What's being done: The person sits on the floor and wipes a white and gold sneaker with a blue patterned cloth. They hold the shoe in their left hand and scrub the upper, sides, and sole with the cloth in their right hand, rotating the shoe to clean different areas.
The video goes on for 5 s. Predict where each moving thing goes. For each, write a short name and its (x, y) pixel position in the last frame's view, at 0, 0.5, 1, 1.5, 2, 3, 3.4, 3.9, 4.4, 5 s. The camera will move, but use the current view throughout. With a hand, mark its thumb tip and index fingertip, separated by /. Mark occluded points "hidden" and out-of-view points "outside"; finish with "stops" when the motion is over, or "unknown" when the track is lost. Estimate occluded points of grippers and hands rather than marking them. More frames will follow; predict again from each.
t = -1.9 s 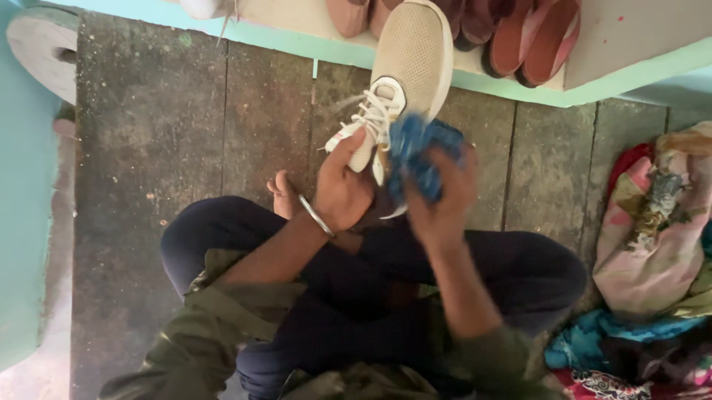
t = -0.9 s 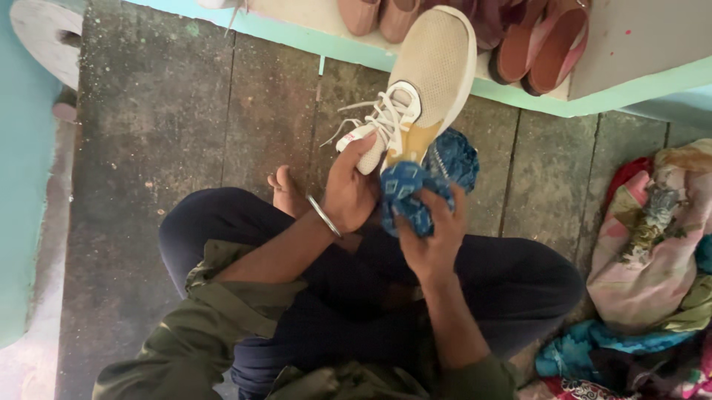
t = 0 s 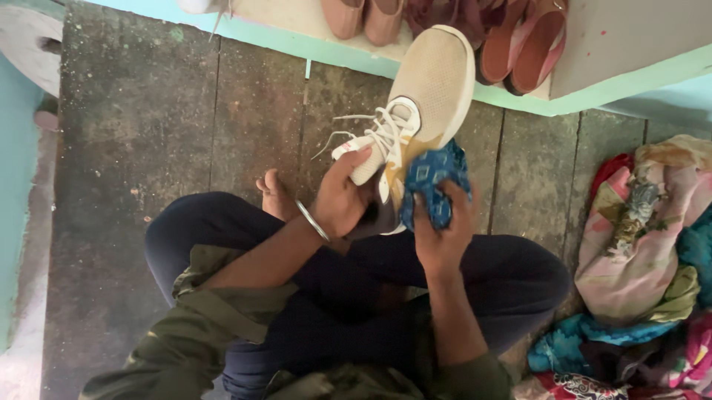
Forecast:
white and gold sneaker: (414, 120) (439, 134) (418, 96) (430, 117) (423, 96) (423, 107) (407, 105) (413, 121) (395, 100) (405, 111)
blue patterned cloth: (436, 183) (517, 115) (405, 202) (494, 117) (404, 191) (443, 158) (416, 167) (480, 126) (408, 189) (430, 155)
left hand: (362, 152)/(384, 142) (394, 174)/(416, 166) (360, 160)/(371, 143) (381, 162)/(401, 157) (363, 146)/(379, 136) (370, 151)/(391, 147) (360, 149)/(381, 148) (360, 146)/(385, 141) (343, 142)/(361, 131) (361, 156)/(377, 148)
right hand: (421, 195)/(440, 181) (519, 110)/(544, 103) (384, 223)/(401, 209) (499, 104)/(522, 92) (390, 200)/(407, 185) (450, 149)/(465, 137) (411, 184)/(423, 170) (488, 113)/(505, 106) (374, 224)/(383, 204) (433, 156)/(457, 139)

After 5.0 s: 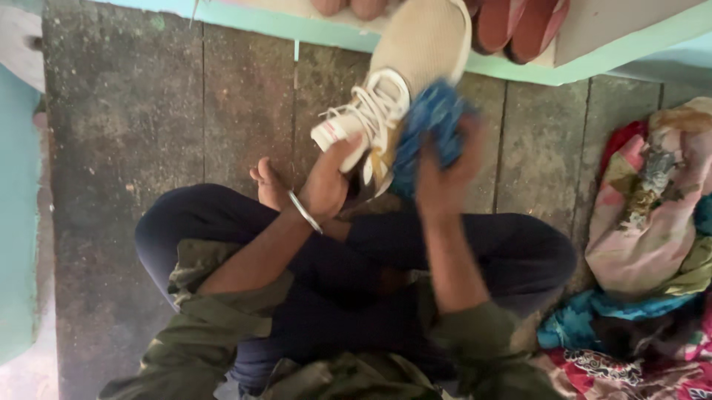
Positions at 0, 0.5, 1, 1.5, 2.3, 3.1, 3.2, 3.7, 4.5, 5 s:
white and gold sneaker: (400, 87) (418, 99) (412, 92) (408, 92) (409, 100) (396, 90) (406, 96) (400, 84) (382, 88) (370, 104)
blue patterned cloth: (429, 133) (453, 139) (465, 120) (458, 123) (471, 121) (461, 118) (506, 94) (417, 174) (423, 142) (454, 125)
left hand: (354, 138)/(372, 129) (374, 153)/(389, 135) (380, 157)/(394, 134) (383, 160)/(397, 138) (391, 167)/(407, 140) (387, 163)/(399, 135) (389, 168)/(404, 141) (362, 139)/(379, 125) (339, 139)/(350, 124) (351, 134)/(351, 111)
right hand: (433, 134)/(458, 115) (474, 129)/(492, 118) (477, 103)/(502, 89) (455, 107)/(476, 96) (471, 112)/(490, 103) (472, 115)/(489, 100) (511, 77)/(533, 70) (425, 179)/(435, 162) (401, 151)/(423, 140) (463, 108)/(490, 87)

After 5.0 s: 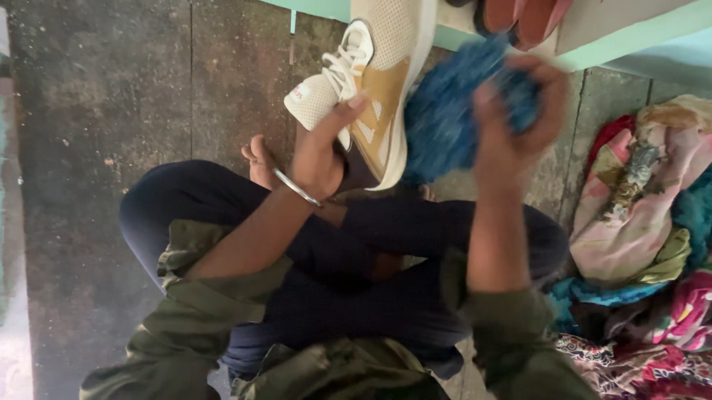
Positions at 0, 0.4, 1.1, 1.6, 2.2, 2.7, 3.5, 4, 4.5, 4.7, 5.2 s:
white and gold sneaker: (373, 80) (359, 85) (347, 83) (342, 82) (367, 78) (338, 75) (332, 72) (314, 71) (334, 79) (331, 76) (313, 74)
blue patterned cloth: (462, 106) (417, 111) (425, 133) (415, 135) (415, 149) (414, 136) (415, 130) (416, 133) (408, 130) (412, 132) (414, 137)
left hand: (351, 111)/(352, 86) (346, 97)/(351, 80) (327, 87)/(328, 70) (327, 90)/(328, 71) (371, 116)/(367, 90) (327, 88)/(330, 68) (322, 93)/(321, 72) (302, 86)/(300, 64) (326, 101)/(326, 81) (320, 133)/(324, 85) (296, 129)/(306, 76)
right hand: (472, 89)/(503, 67) (393, 125)/(399, 104) (422, 134)/(428, 110) (392, 175)/(392, 156) (420, 145)/(434, 129) (398, 145)/(399, 130) (384, 147)/(390, 122) (419, 135)/(426, 113) (394, 157)/(386, 123) (396, 176)/(387, 140) (403, 168)/(399, 141)

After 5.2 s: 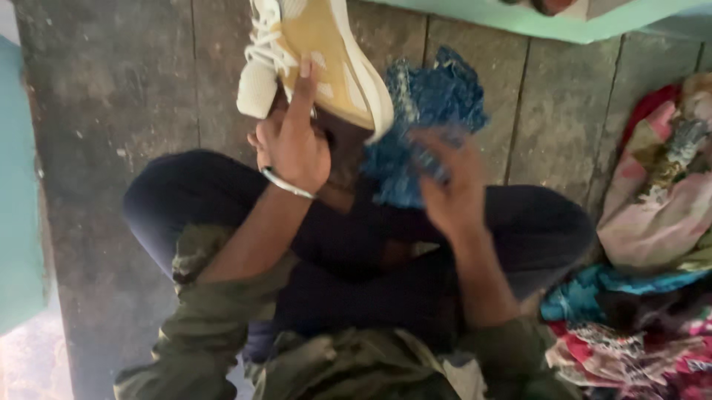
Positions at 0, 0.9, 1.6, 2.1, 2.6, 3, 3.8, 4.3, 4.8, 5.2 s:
white and gold sneaker: (317, 61) (322, 64) (292, 40) (314, 47) (322, 58) (322, 76) (347, 101) (317, 130) (332, 126) (347, 111)
blue patterned cloth: (423, 124) (420, 124) (444, 144) (443, 142) (552, 147) (494, 110) (449, 117) (409, 95) (455, 97) (519, 120)
left hand: (303, 119)/(309, 64) (327, 95)/(320, 64) (262, 84)/(288, 52) (297, 109)/(239, 69) (332, 118)/(302, 80) (353, 114)/(354, 99) (365, 148)/(367, 125) (391, 159)/(367, 103) (391, 166)/(375, 118) (370, 154)/(370, 128)
right hand: (412, 157)/(406, 130) (398, 183)/(390, 149) (489, 160)/(498, 131) (488, 157)/(497, 130) (546, 135)/(548, 113) (513, 101)/(536, 73) (490, 78)/(506, 69) (387, 93)/(406, 68) (458, 91)/(468, 88) (535, 124)/(586, 100)

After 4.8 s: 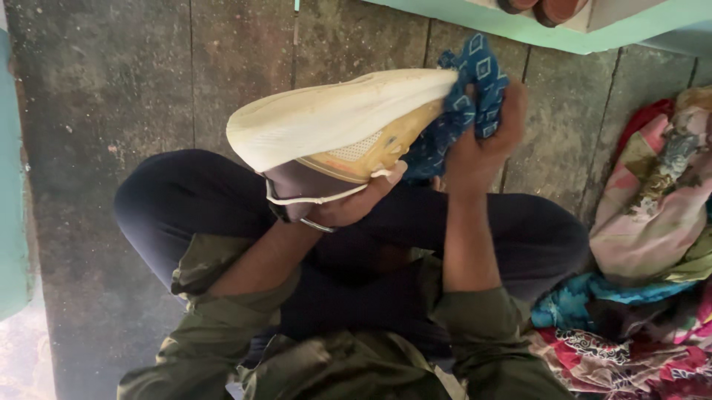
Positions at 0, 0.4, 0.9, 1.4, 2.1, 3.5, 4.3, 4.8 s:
white and gold sneaker: (339, 128) (354, 111) (355, 120) (353, 114) (346, 112) (334, 110) (335, 109) (333, 103)
blue patterned cloth: (465, 102) (528, 129) (422, 127) (470, 133) (397, 123) (411, 96) (399, 111) (452, 104)
left hand: (398, 172)/(384, 122) (376, 158)/(377, 131) (363, 156)/(371, 145) (352, 150)/(361, 138) (348, 135)/(371, 117) (351, 129)/(368, 109) (347, 141)/(357, 117) (342, 135)/(362, 119)
right hand: (469, 96)/(480, 93) (545, 133)/(599, 113) (401, 153)/(415, 117) (522, 109)/(524, 87) (382, 144)/(394, 118) (407, 112)/(429, 95) (393, 137)/(413, 108) (479, 92)/(499, 73)

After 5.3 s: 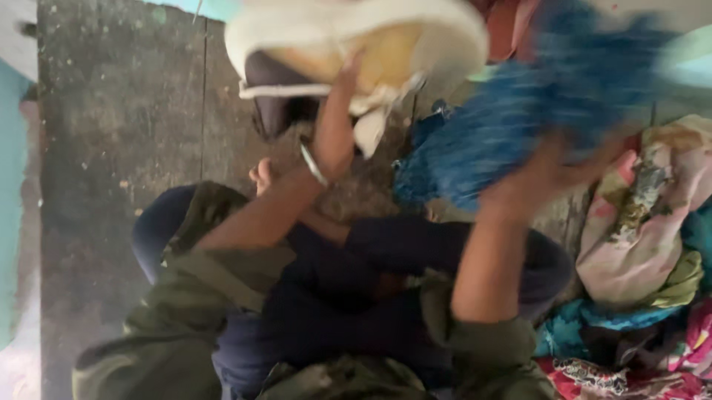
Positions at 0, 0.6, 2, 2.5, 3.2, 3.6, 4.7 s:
white and gold sneaker: (356, 53) (342, 93) (344, 81) (336, 88) (364, 59) (361, 63) (370, 89)
blue patterned cloth: (528, 111) (431, 105) (488, 99) (418, 111) (417, 133) (426, 131) (422, 142)
left hand: (346, 81)/(363, 56) (353, 103)/(373, 87) (376, 98)/(381, 96) (377, 157)/(374, 148) (384, 133)/(367, 119) (324, 53)/(339, 38) (335, 94)/(359, 82)
right hand: (532, 117)/(564, 99) (427, 122)/(456, 103) (522, 92)/(540, 75) (414, 128)/(412, 91) (427, 116)/(435, 96) (425, 112)/(432, 94) (409, 116)/(420, 104)

